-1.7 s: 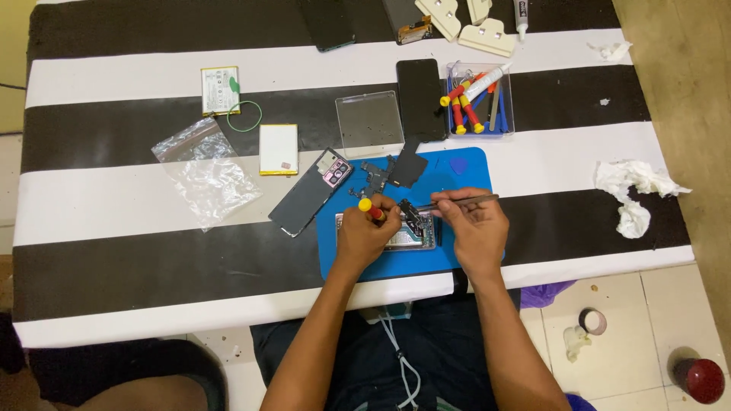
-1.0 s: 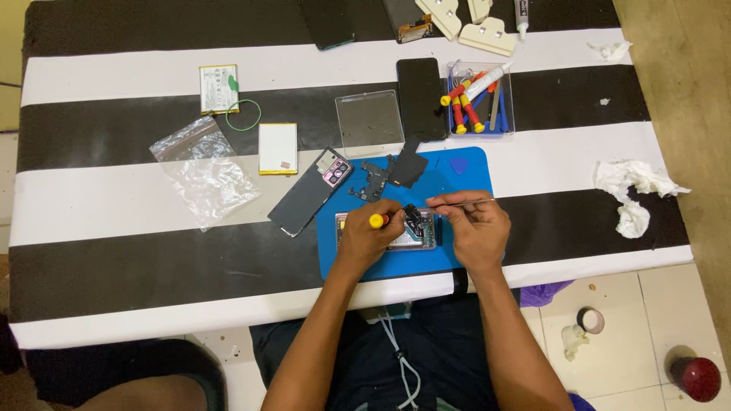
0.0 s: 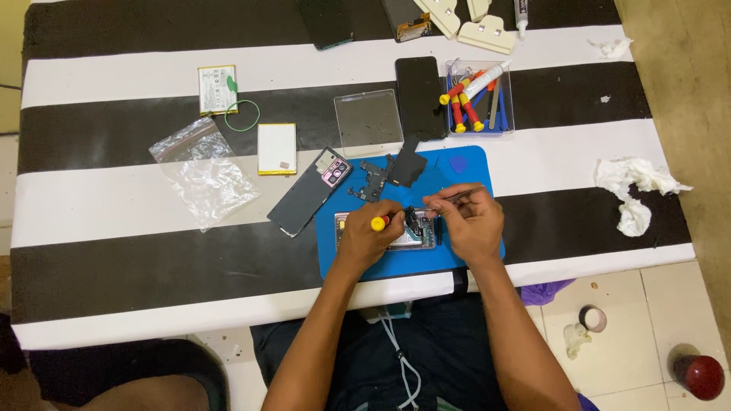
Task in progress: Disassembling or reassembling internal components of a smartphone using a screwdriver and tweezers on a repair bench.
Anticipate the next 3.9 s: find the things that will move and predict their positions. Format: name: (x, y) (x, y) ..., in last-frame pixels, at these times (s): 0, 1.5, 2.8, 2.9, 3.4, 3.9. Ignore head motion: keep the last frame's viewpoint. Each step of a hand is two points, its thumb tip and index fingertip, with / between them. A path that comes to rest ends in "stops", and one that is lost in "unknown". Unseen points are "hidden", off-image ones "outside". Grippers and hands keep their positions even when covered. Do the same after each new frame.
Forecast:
red and yellow screwdriver: (384, 221) (354, 216) (359, 217) (360, 217) (350, 211) (350, 214)
metal tweezers: (452, 199) (429, 198) (406, 144) (413, 137) (424, 186) (430, 189)
small black speaker module: (412, 219) (400, 212) (391, 141) (391, 140) (391, 191) (393, 199)
left hand: (407, 218)/(402, 211) (386, 198)/(391, 197) (378, 199)/(381, 188) (380, 198)/(381, 187) (375, 195)/(381, 188) (384, 200)/(390, 195)
right hand: (435, 200)/(444, 196) (407, 214)/(404, 203) (402, 144)/(389, 137) (403, 141)/(397, 131) (405, 198)/(406, 188) (411, 188)/(407, 190)

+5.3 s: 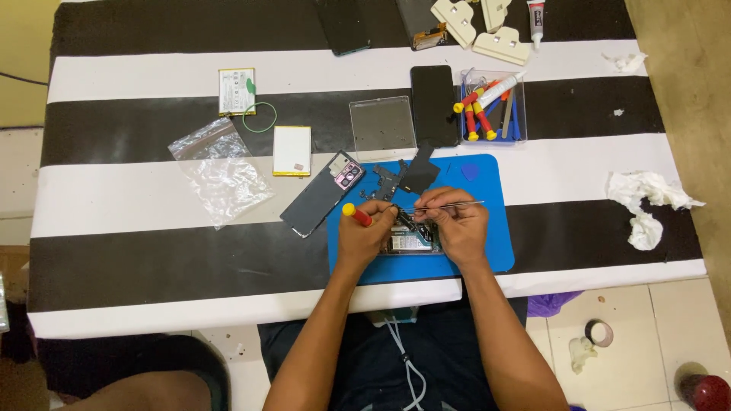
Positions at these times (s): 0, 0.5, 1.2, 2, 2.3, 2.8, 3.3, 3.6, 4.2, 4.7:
red and yellow screwdriver: (362, 218) (367, 221) (377, 224) (373, 219) (376, 222) (383, 228) (390, 232) (384, 225) (379, 220) (377, 218)
metal tweezers: (448, 205) (443, 193) (435, 180) (445, 186) (443, 183) (438, 175) (443, 177) (446, 179) (449, 192) (453, 194)
small black speaker module: (408, 220) (411, 220) (402, 207) (403, 207) (403, 206) (403, 210) (407, 210) (407, 210) (416, 223) (416, 224)
left hand: (396, 211)/(398, 215) (397, 211)/(400, 212) (396, 210)/(400, 204) (395, 208)/(397, 204) (396, 210)/(398, 203) (404, 211)/(404, 200) (405, 213)/(404, 200) (401, 208)/(403, 201) (400, 211)/(403, 210) (398, 210)/(403, 214)
right hand: (427, 206)/(431, 206) (428, 193)/(430, 193) (426, 182)/(425, 179) (432, 188)/(431, 184) (428, 187)/(428, 182) (424, 184)/(424, 177) (428, 184)/(429, 178) (431, 186)/(431, 177) (432, 195)/(433, 193) (435, 197)/(439, 198)

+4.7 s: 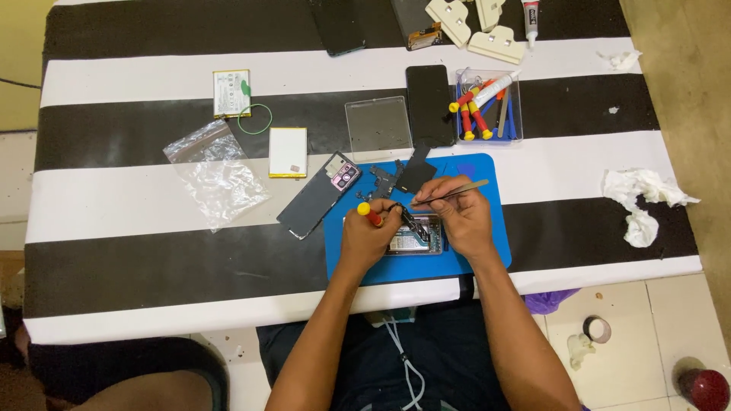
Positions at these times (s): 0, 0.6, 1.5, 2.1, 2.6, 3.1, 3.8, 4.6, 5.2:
red and yellow screwdriver: (375, 218) (374, 219) (377, 218) (376, 220) (377, 220) (377, 220) (367, 217) (387, 222) (358, 219)
metal tweezers: (450, 193) (444, 191) (451, 169) (426, 117) (420, 128) (430, 125) (444, 213) (504, 222) (499, 232)
small black speaker module: (413, 224) (412, 223) (414, 223) (413, 224) (413, 223) (414, 223) (407, 204) (442, 177) (442, 177)
left hand: (395, 210)/(400, 213) (396, 211)/(401, 215) (398, 211)/(401, 212) (395, 210)/(398, 210) (395, 209)/(398, 208) (395, 210)/(399, 208) (392, 206)/(388, 190) (415, 220)/(409, 215) (381, 225)/(376, 213)
right hand: (432, 196)/(436, 197) (430, 197)/(431, 195) (439, 169)/(441, 170) (410, 127)/(409, 117) (402, 137)/(400, 129) (409, 135)/(407, 125) (422, 212)/(422, 209) (494, 228)/(486, 221) (486, 232)/(486, 231)

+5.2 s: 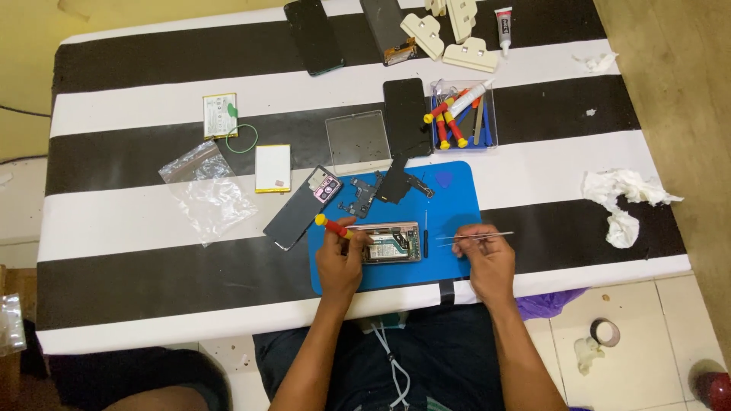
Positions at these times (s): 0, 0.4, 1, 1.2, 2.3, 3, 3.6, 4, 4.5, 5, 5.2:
red and yellow screwdriver: (336, 228) (337, 218) (347, 219) (348, 218) (357, 214) stops
metal tweezers: (475, 236) (476, 230) (447, 225) (447, 224) (444, 220) (445, 220) (455, 213) (448, 231) (446, 231) (444, 231) (444, 237)
short black flex cable: (401, 241) (401, 241) (401, 241) (401, 241) (401, 241) (401, 241) (421, 238) (433, 228) stops
left hand: (357, 233)/(353, 221) (347, 229)/(350, 213) (358, 228)/(356, 217) (358, 228)/(356, 216) (367, 224)/(359, 216) stops
right hand: (462, 236)/(464, 235) (462, 232)/(465, 227) (430, 227)/(434, 224) (429, 228)/(433, 224) (424, 225)/(425, 227) (423, 222)/(424, 230) (443, 206)/(443, 212) (429, 236)/(428, 236) (426, 233)/(427, 236) (424, 230)/(425, 237) (426, 241)/(425, 242)

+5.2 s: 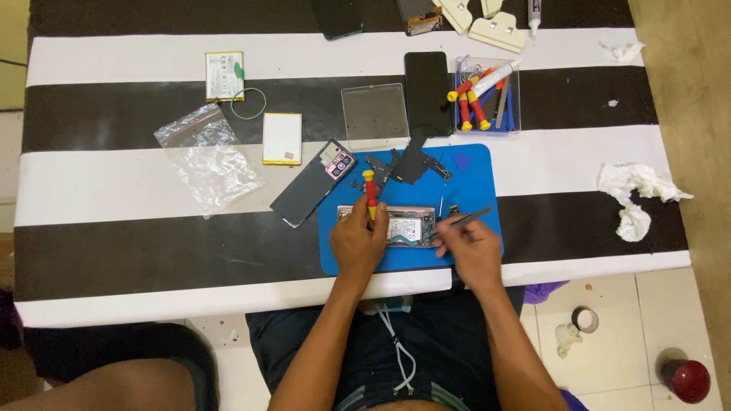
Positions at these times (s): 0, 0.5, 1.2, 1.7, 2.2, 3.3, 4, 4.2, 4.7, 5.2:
metal tweezers: (461, 223) (450, 244) (488, 221) (457, 234) (469, 213) (458, 235) (500, 215) (500, 211) (478, 193) (502, 194)
short black flex cable: (453, 212) (453, 212) (453, 212) (453, 212) (453, 212) (453, 212) (453, 212) (453, 212) (449, 217) (470, 210)
long teal flex cable: (400, 237) (400, 237) (400, 237) (400, 237) (400, 237) (412, 238) (440, 196) (440, 196) (440, 194) (464, 186)
left hand: (383, 204)/(373, 196) (382, 206)/(372, 198) (367, 207)/(365, 194) stops
right hand: (442, 226)/(441, 226) (428, 242)/(425, 241) (462, 220)/(461, 218) (434, 235)/(430, 232) (446, 218)/(445, 219) (440, 239)/(447, 237) (481, 212)/(489, 216) (481, 205)/(486, 209) (461, 193)/(468, 195) (492, 185)/(499, 191)

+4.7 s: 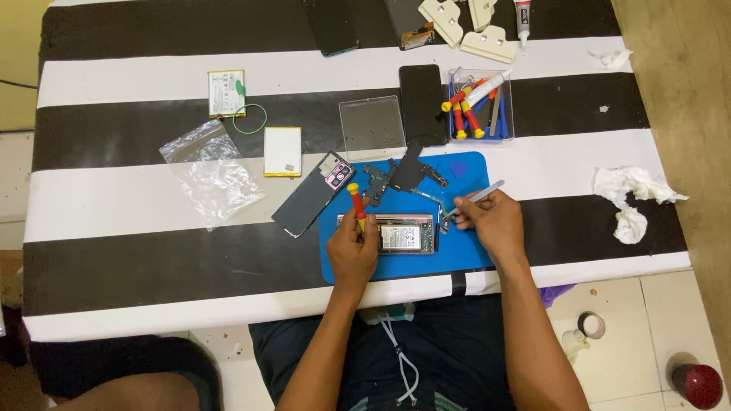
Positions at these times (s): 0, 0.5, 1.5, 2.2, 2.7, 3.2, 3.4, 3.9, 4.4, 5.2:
red and yellow screwdriver: (359, 207) (358, 207) (384, 214) (382, 214) (382, 214) (382, 213) (382, 213) (363, 214) (324, 209) (326, 230)
metal tweezers: (473, 199) (496, 200) (431, 114) (412, 95) (378, 95) (298, 137) (313, 99) (495, 231) (464, 240) (471, 223)
short black flex cable: (445, 223) (466, 216) (410, 151) (410, 141) (391, 140) (338, 172) stops
long teal flex cable: (436, 201) (460, 192) (391, 128) (386, 126) (367, 136) (319, 180) stops
left hand: (367, 216)/(366, 203) (368, 217)/(367, 203) (395, 228)/(389, 214) (390, 226)/(387, 213) (390, 225)/(387, 213) (391, 228)/(386, 214) (389, 228)/(386, 216) (375, 226)/(377, 217) (331, 221)/(341, 205) (345, 227)/(346, 226)
right hand: (456, 199)/(464, 201) (486, 191)/(494, 196) (417, 119)/(421, 119) (403, 106)/(407, 103) (374, 110)/(375, 107) (300, 159)/(307, 150) (305, 121)/(314, 109) (480, 227)/(484, 226) (445, 240)/(452, 240) (453, 219)/(470, 218)

